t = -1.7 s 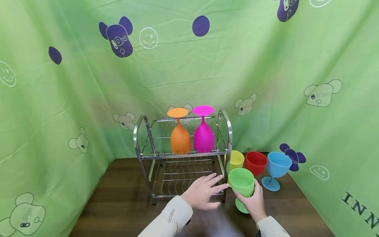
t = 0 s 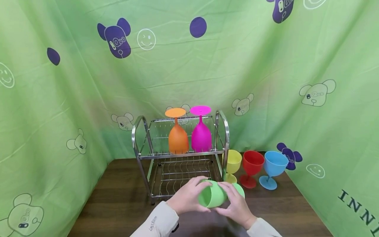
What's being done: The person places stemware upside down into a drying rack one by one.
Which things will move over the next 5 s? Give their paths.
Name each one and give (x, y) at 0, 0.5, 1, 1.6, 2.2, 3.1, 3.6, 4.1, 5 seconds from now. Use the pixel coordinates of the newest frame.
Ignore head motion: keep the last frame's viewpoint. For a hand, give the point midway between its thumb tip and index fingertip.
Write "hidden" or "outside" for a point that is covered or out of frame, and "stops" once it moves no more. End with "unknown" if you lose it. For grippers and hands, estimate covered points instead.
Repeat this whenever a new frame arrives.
green plastic goblet: (216, 195) (211, 186) (210, 183) (212, 173) (213, 175) (211, 174) (203, 169) (191, 157) (167, 131)
left hand: (221, 198) (212, 194) (209, 192) (206, 183) (206, 184) (207, 183) (189, 173) (162, 169) (151, 160)
right hand: (225, 195) (233, 186) (233, 187) (228, 178) (225, 175) (224, 172) (218, 166) (204, 156) (179, 130)

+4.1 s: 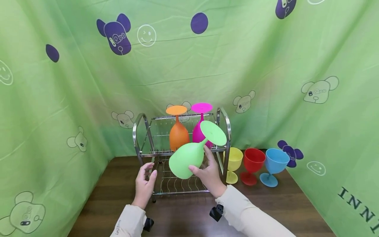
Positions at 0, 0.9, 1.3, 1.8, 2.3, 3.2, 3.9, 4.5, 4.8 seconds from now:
green plastic goblet: (192, 155) (169, 129) (160, 128) (159, 128) (156, 131) (157, 133) stops
left hand: (164, 167) (152, 158) (155, 159) (155, 162) (155, 162) (156, 162) (156, 163) (156, 164) (152, 164)
right hand: (206, 154) (180, 128) (170, 127) (168, 128) (167, 130) (168, 133) (169, 133) (170, 134) (169, 138)

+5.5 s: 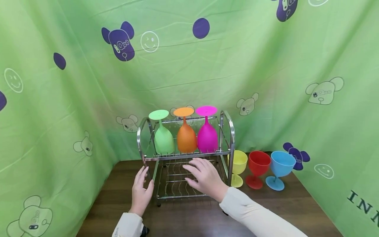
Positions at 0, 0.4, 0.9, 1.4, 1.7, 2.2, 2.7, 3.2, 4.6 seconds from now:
blue plastic goblet: (281, 169) (281, 169) (281, 169) (281, 169) (281, 169) (281, 168) (281, 171) (278, 182) (258, 191)
left hand: (160, 174) (169, 178) (181, 180) (197, 181) (209, 189) (211, 190) (210, 190) (212, 192) (221, 197)
right hand: (195, 170) (223, 176) (266, 170) (299, 169) (301, 167) (298, 160) (294, 168) (295, 177) (269, 192)

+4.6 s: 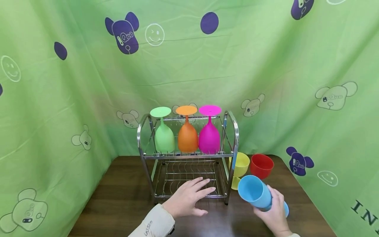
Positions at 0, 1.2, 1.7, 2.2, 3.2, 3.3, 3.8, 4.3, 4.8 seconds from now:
blue plastic goblet: (260, 196) (218, 199) (215, 193) (215, 184) (217, 184) (218, 183) (219, 183) (216, 182) (212, 180)
left hand: (221, 201) (221, 202) (214, 202) (210, 200) (210, 197) (208, 196) (182, 177) (155, 169) (154, 162)
right hand: (271, 197) (227, 199) (230, 198) (236, 190) (229, 180) (229, 181) (229, 182) (223, 182) (220, 182)

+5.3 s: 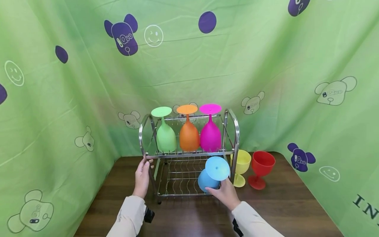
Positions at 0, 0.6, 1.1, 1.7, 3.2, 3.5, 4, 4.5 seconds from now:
left hand: (158, 159) (161, 162) (161, 162) (161, 162) (156, 172) (162, 183) (187, 191) (201, 194)
right hand: (221, 178) (218, 174) (220, 178) (223, 179) (227, 185) (233, 189) (260, 186) (280, 171)

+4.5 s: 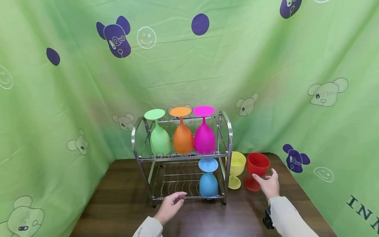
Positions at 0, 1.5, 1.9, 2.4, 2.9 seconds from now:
red plastic goblet: (257, 170) (254, 173) (254, 182) (249, 192) (234, 194)
left hand: (196, 197) (198, 202) (200, 201) (210, 195) (222, 188)
right hand: (274, 172) (268, 164) (271, 172) (262, 185) (243, 191)

